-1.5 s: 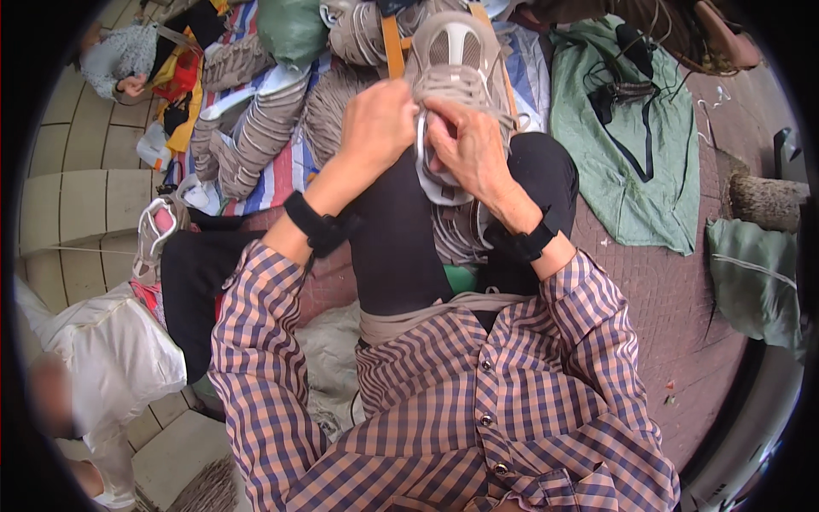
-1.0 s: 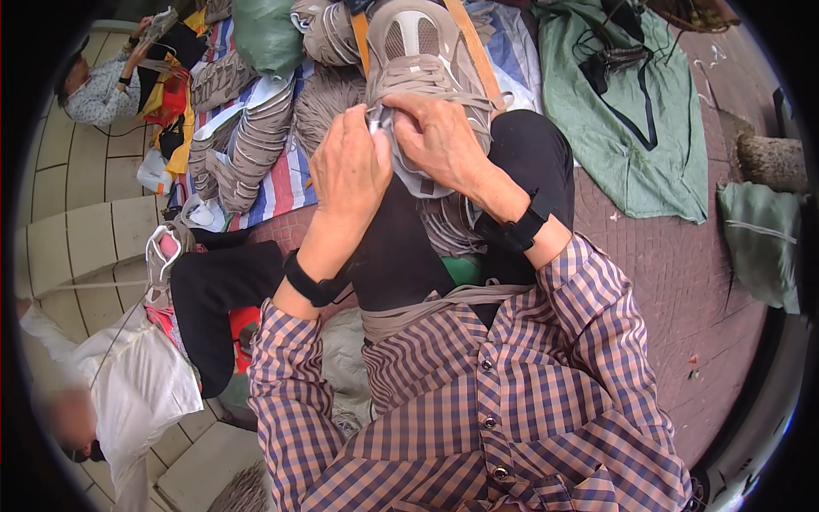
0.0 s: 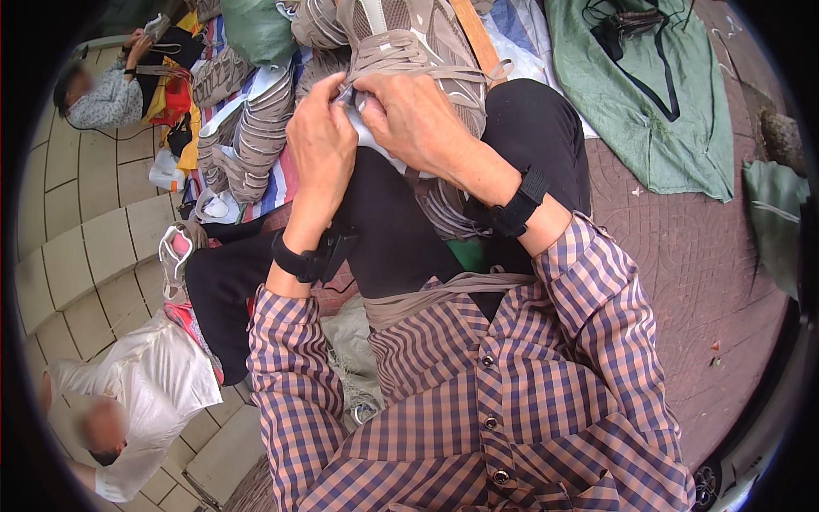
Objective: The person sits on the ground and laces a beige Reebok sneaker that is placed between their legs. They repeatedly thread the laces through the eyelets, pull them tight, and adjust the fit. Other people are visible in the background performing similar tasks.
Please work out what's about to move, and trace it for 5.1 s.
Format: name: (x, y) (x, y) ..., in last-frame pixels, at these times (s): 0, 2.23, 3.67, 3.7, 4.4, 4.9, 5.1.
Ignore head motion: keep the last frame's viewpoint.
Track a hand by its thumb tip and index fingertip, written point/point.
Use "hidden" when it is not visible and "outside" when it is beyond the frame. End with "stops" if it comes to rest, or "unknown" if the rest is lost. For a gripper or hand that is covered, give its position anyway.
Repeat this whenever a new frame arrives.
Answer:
beige Reebok sneaker: (412, 61) (403, 62) (398, 68) (399, 69) (398, 74) (392, 61) (393, 85)
beige shoelace: (399, 61) (392, 73) (392, 71) (393, 72) (390, 73) (381, 68) (357, 84)
left hand: (339, 101)/(340, 77) (473, 228)/(472, 221) (379, 150)/(384, 151) (381, 150)/(385, 151) (389, 149)/(399, 149) (374, 187)/(374, 174) (310, 170)/(306, 156)
right hand: (373, 102)/(366, 91) (453, 105)/(473, 85) (434, 104)/(436, 101) (434, 103)/(436, 101) (422, 101)/(420, 89) (419, 105)/(402, 95) (375, 85)/(379, 71)

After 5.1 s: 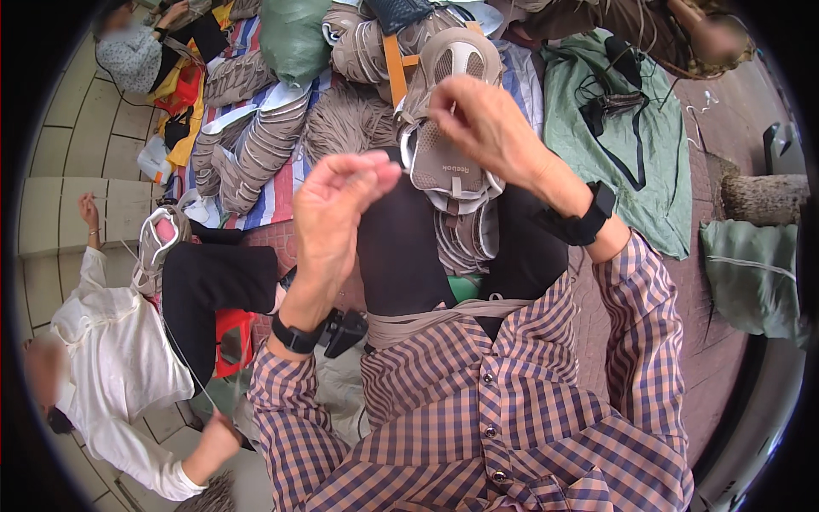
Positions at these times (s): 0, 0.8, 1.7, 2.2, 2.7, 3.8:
beige Reebok sneaker: (450, 125) (466, 133) (458, 111) (456, 113) (459, 112) (451, 106)
beige shoelace: (429, 115) (466, 119) (457, 117) (454, 126) (461, 124) (454, 112)
left hand: (374, 173)/(370, 161) (428, 142)/(427, 137) (434, 130)/(430, 124) (429, 135)/(423, 130) (439, 138)/(439, 127) (448, 136)/(444, 129)
right hand: (437, 121)/(442, 111) (497, 55)/(479, 37) (470, 181)/(473, 154) (480, 136)/(479, 145) (474, 165)/(477, 162) (475, 145)/(471, 124)

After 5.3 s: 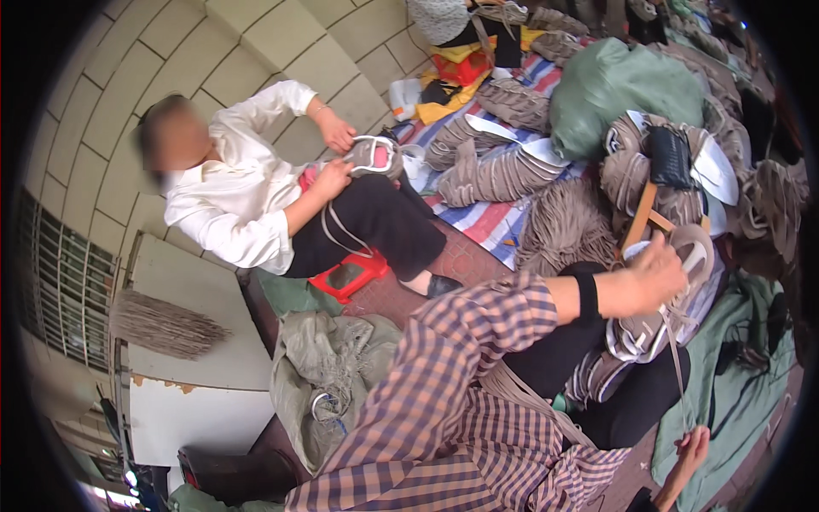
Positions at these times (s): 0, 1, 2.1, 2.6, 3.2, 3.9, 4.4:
beige Reebok sneaker: (663, 301) (664, 283) (657, 278) (666, 285) stops
beige shoelace: (671, 326) (659, 290) (654, 281) (665, 298) (652, 291) (641, 288) (659, 284)
left hand: (659, 285)/(661, 278) (622, 284)/(628, 278) (628, 307)/(631, 287) (519, 228)/(528, 221) (589, 260)/(591, 260) (621, 295)/(625, 272) (644, 285)/(650, 284)
right hand: (700, 431)/(694, 435) (626, 359)/(635, 330) (671, 314)/(676, 309) (690, 317)/(697, 321) (658, 311)/(662, 310) (638, 290)/(637, 292) (663, 300)/(668, 293)

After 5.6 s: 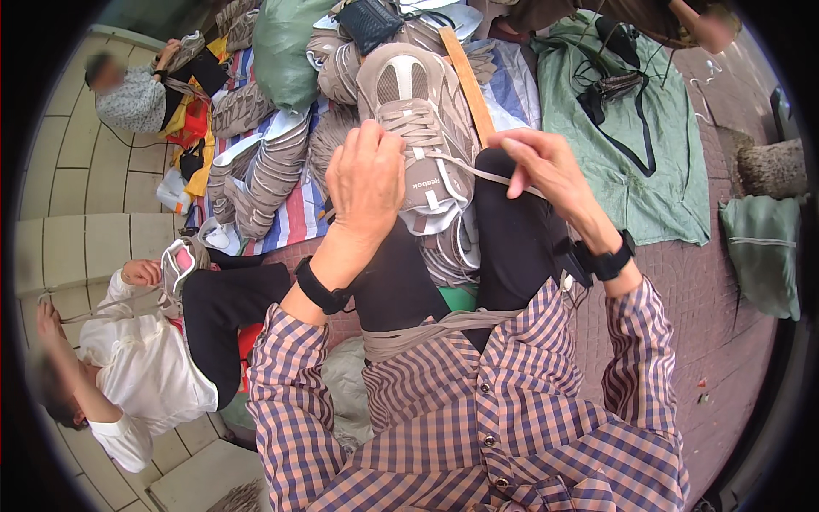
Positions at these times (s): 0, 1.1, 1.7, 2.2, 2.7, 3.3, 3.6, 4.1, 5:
beige shoelace: (420, 138) (418, 142) (415, 141) (419, 138) (428, 141) (409, 153) (416, 144) stops
left hand: (395, 155)/(399, 147) (406, 187)/(405, 171) (392, 173)/(388, 155) (397, 178)/(401, 170) (242, 229)/(250, 206) (195, 272)/(196, 262) (382, 217)/(393, 201) (443, 202)/(439, 167) (436, 208)/(434, 193)
right hand: (507, 149)/(493, 149) (493, 205)/(461, 170) (456, 196)/(455, 142) (506, 158)/(498, 155) (635, 118)/(626, 97) (610, 134)/(599, 128) (471, 153)/(471, 149) (460, 136)/(458, 130) (459, 151)/(456, 140)

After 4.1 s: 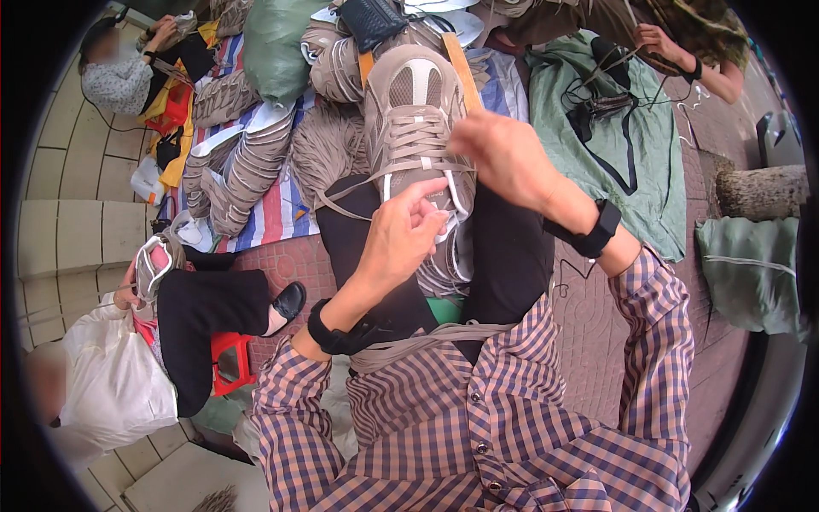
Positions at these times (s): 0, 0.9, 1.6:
left hand: (442, 212)/(438, 176) (434, 218)/(431, 203) (387, 166)/(383, 162)
right hand: (463, 147)/(462, 140) (461, 162)/(459, 150) (418, 146)/(432, 146)

